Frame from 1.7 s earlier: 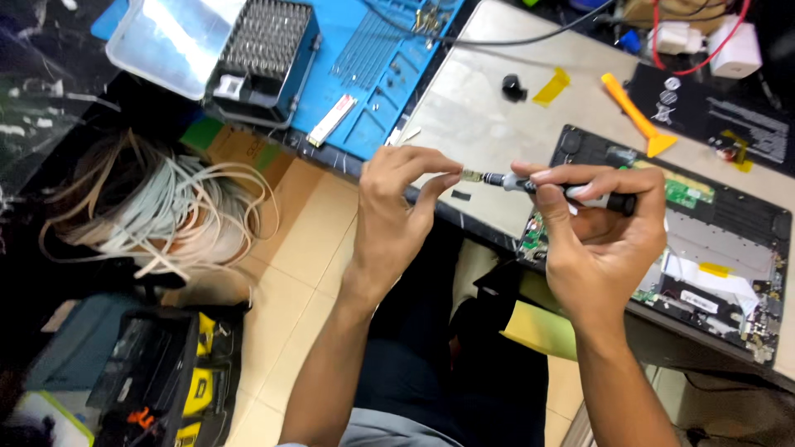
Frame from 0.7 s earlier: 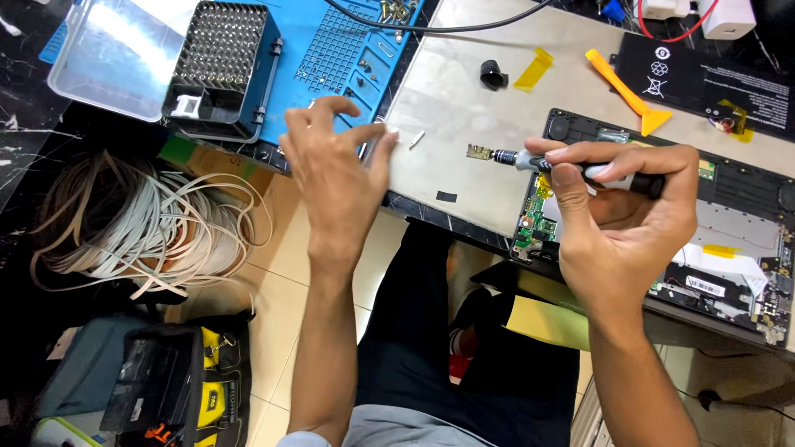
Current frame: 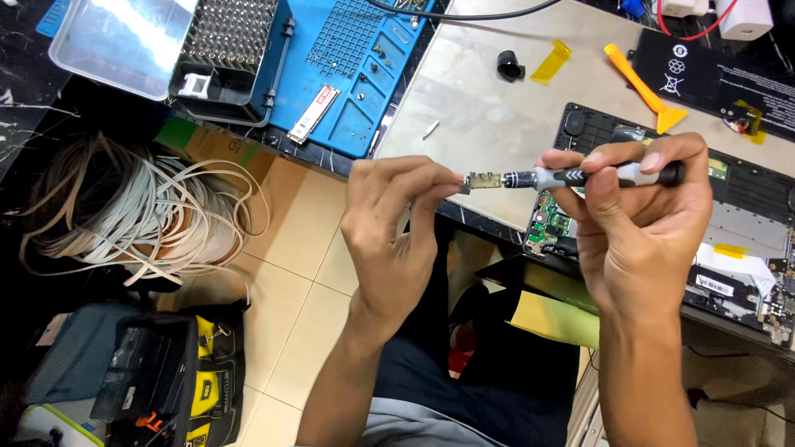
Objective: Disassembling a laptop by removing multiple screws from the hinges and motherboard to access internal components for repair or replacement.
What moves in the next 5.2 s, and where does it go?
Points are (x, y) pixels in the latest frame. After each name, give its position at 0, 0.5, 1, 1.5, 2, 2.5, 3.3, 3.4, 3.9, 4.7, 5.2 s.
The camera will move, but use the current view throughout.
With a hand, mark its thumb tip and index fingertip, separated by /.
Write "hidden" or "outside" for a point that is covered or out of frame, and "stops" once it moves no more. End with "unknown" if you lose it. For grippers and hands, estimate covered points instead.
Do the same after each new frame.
grey and black precision screwdriver: (571, 178) (553, 180) (490, 160) (468, 154) (600, 197) (675, 231) (704, 251) (704, 251) (689, 255) (760, 203) (725, 211)
left hand: (442, 175)/(455, 179) (438, 189)/(445, 195) (348, 142)/(343, 131) (352, 134)/(347, 138) (450, 167)/(457, 163) (508, 171)/(514, 174) (522, 187)/(524, 190) (521, 189)/(518, 189) (530, 212)/(528, 202) (577, 271)/(569, 232) (568, 263)/(556, 254)
right hand: (602, 171)/(648, 174) (574, 172)/(621, 173) (488, 151)/(539, 159) (467, 144)/(515, 153) (635, 204)/(694, 228) (703, 247)/(774, 271) (728, 261)/outside (728, 263)/outside (725, 254)/outside (724, 191)/outside (675, 197)/(756, 167)

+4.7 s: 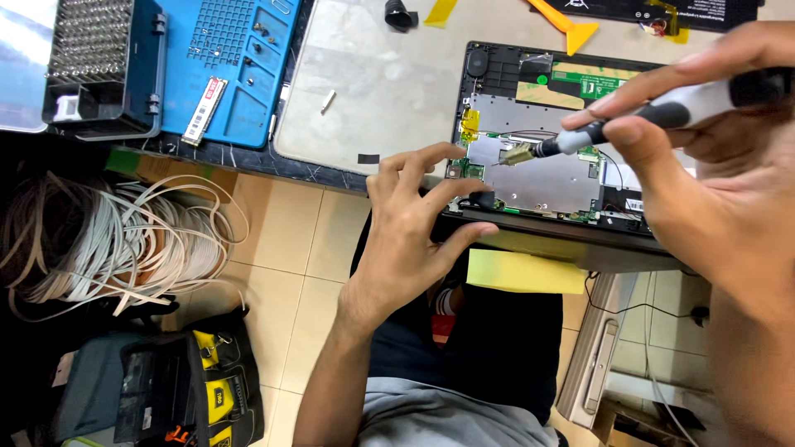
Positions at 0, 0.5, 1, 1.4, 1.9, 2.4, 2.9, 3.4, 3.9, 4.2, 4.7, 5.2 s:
grey and black precision screwdriver: (640, 119) (616, 135) (637, 145) (621, 149) (564, 159) (562, 159) (576, 157) (583, 155) (578, 157) (583, 158) (501, 122) (391, 121)
left hand: (498, 227)/(484, 187) (488, 220)/(472, 214) (511, 222)/(504, 187) (524, 226)/(511, 181) (526, 232)/(512, 162) (526, 235)/(515, 164) (525, 233)/(509, 161) (527, 236)/(516, 163) (529, 236)/(517, 164) (524, 237)/(514, 166) (242, 141)/(229, 120) (256, 124)/(247, 114)
right hand: (604, 113)/(676, 69) (566, 129)/(636, 78) (591, 151)/(661, 86) (573, 147)/(623, 104) (518, 175)/(572, 139) (520, 191)/(550, 134) (511, 184)/(588, 138) (520, 170)/(597, 126) (549, 187)/(573, 137) (542, 189)/(573, 134) (460, 116)/(532, 85) (364, 115)/(408, 89)

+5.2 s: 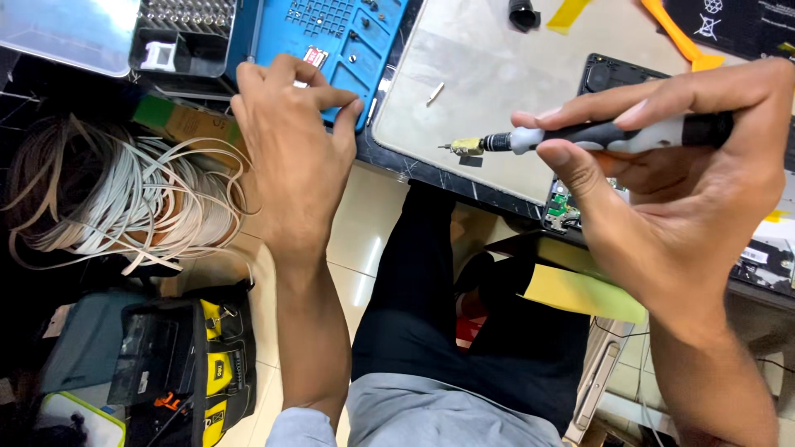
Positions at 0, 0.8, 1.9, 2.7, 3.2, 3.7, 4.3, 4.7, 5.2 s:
grey and black precision screwdriver: (590, 137) (621, 163) outside outside outside outside outside outside outside
left hand: (358, 104)/(351, 93) (349, 95)/(343, 98) (634, 179)/(633, 179) (726, 191)/(719, 201) (730, 204)/(726, 207) (740, 212)/(721, 214) (749, 238)/(732, 234) (731, 244)/(716, 212) (708, 300)/(706, 226)
right hand: (540, 123)/(645, 109) (571, 143)/(680, 145) outside outside outside outside outside outside outside

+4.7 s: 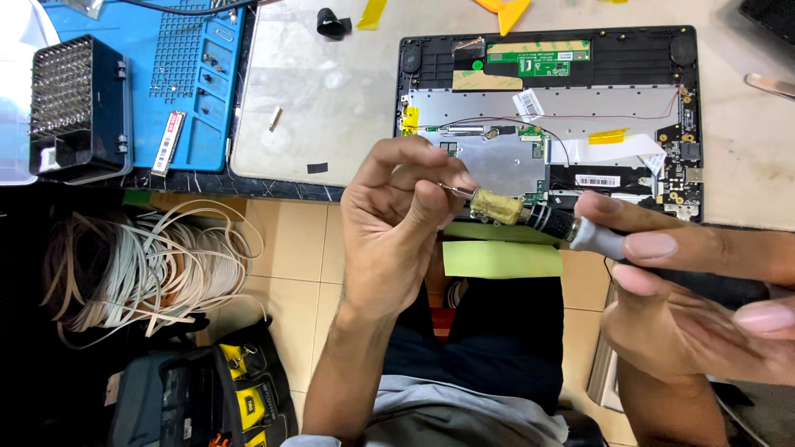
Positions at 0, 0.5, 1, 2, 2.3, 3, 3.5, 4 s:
grey and black precision screwdriver: (627, 252) (644, 175) (583, 140) (519, 149) (521, 152) (505, 162) (509, 165) (532, 152)
left hand: (432, 187)/(440, 160) (505, 239)/(476, 171) (505, 228)/(484, 179) (504, 224)/(484, 179) (505, 224)/(483, 174) (508, 228)/(481, 177) (506, 228)/(482, 181) (506, 229)/(476, 176)
right hand: (729, 305)/(626, 253) (652, 176)/(648, 164) (532, 166)/(577, 79) (523, 177)/(509, 141) (499, 179)/(512, 132) (508, 177)/(477, 153) (511, 180)/(491, 140) (485, 183)/(535, 123)

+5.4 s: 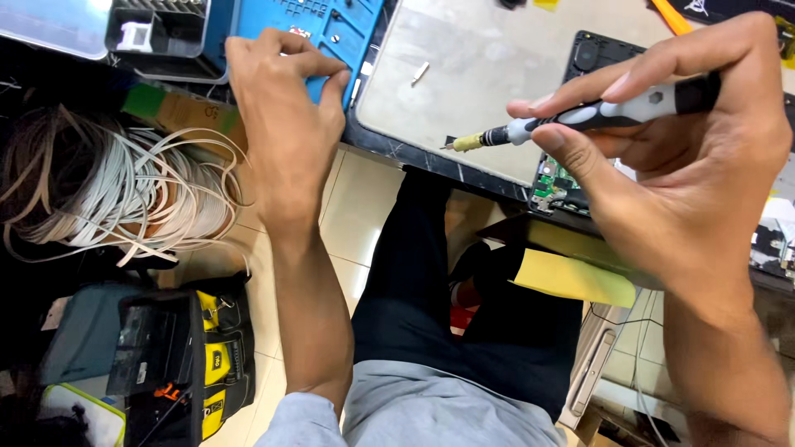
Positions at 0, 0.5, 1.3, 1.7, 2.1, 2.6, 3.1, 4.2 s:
grey and black precision screwdriver: (586, 117) (538, 114) (684, 136) outside outside outside outside outside
left hand: (340, 72)/(340, 67) (304, 75)/(324, 84) (459, 91)/(460, 93) (570, 122)/(564, 134) (669, 165)/(652, 170) (670, 170)/(651, 167) (654, 167)/(642, 159) (643, 134)/(638, 127)
right hand: (538, 108)/(639, 85) (493, 103)/(585, 85) (633, 122)/(752, 122) (761, 154)/outside outside outside outside outside

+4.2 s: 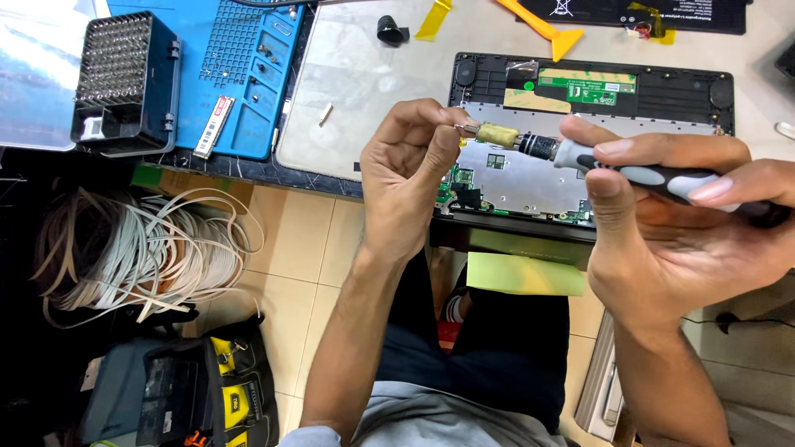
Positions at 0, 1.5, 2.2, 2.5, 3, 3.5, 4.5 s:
grey and black precision screwdriver: (621, 170) (648, 236) (643, 235) (646, 235) (654, 238) (662, 244) (669, 241)
left hand: (451, 131)/(450, 125) (459, 177)/(457, 173) (458, 178)/(456, 172) (464, 185)/(458, 176) (464, 183)/(462, 178) (474, 191)/(462, 169) (479, 193)/(475, 188)
right hand: (596, 156)/(713, 186) (632, 228)/(743, 251) (619, 220)/(720, 246) (641, 216)/(747, 251) (649, 236)/(778, 272) (668, 245)/outside (670, 245)/outside

